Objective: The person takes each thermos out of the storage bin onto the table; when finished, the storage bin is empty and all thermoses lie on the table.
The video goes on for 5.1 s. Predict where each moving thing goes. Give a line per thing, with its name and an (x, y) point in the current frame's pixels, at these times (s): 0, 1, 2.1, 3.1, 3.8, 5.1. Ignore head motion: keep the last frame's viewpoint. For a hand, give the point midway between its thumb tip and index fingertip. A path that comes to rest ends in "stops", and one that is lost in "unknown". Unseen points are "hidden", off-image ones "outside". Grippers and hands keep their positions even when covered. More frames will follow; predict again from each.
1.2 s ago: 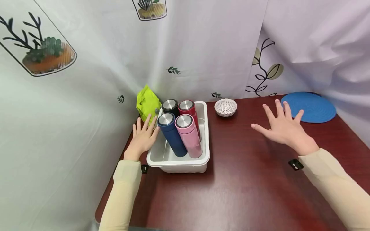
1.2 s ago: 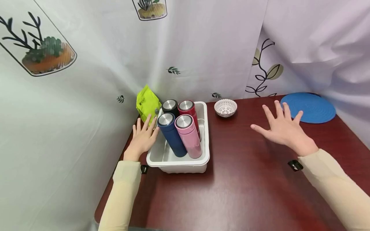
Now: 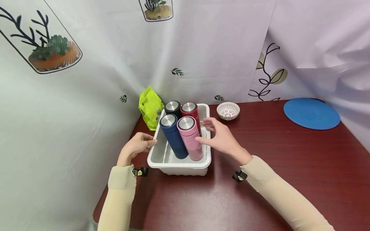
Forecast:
pink thermos: (191, 139) (191, 136) (224, 115) (220, 122) (222, 116) (220, 115)
right hand: (197, 130) (185, 131) (222, 106) (218, 114) (221, 109) (224, 107)

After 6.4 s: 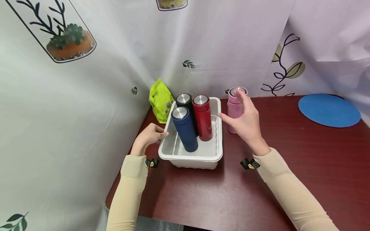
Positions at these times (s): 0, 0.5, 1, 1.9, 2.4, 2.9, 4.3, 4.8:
red thermos: (203, 118) (203, 118) (203, 118) (203, 118) (203, 120) (204, 123) (213, 117) (223, 111)
right hand: (226, 103) (212, 109) (203, 110) (200, 111) (200, 111) (200, 115) (211, 111) (222, 106)

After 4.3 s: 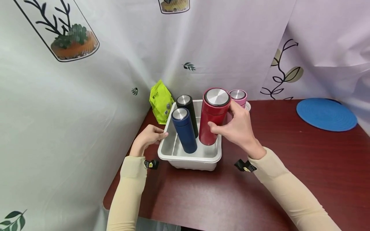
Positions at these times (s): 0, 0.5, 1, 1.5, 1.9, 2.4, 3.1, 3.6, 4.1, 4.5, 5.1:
red thermos: (213, 118) (224, 112) (237, 108) (246, 105) (249, 110) (254, 113) (258, 114) (261, 113) stops
right hand: (211, 113) (223, 107) (238, 103) (249, 98) (252, 102) (255, 107) (259, 108) (262, 108) (264, 107) (265, 107) (269, 105)

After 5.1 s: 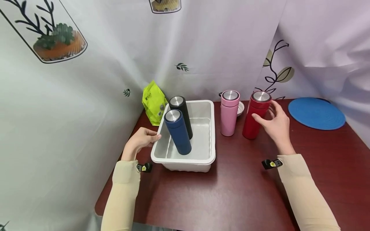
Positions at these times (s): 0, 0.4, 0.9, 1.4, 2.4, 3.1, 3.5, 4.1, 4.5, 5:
right hand: (262, 105) (269, 105) (268, 108) (250, 111) (214, 120) (195, 125) (188, 124) (179, 125) (177, 125) (173, 127)

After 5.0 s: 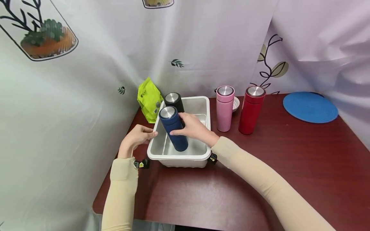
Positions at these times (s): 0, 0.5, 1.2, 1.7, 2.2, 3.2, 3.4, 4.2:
dark blue thermos: (174, 129) (175, 131) (174, 128) (178, 126) (185, 123) (207, 112) (214, 110) (238, 111)
right hand: (169, 125) (170, 127) (170, 125) (175, 124) (182, 122) (208, 107) (215, 107) (242, 106)

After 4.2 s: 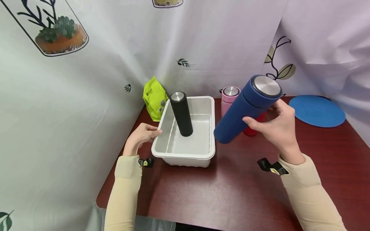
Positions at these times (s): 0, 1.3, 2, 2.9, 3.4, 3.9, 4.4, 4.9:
dark blue thermos: (245, 111) (258, 125) (270, 121) (279, 116) (282, 113) stops
right hand: (249, 107) (262, 121) (275, 117) (283, 111) (286, 107) (286, 107) (293, 106) (299, 106)

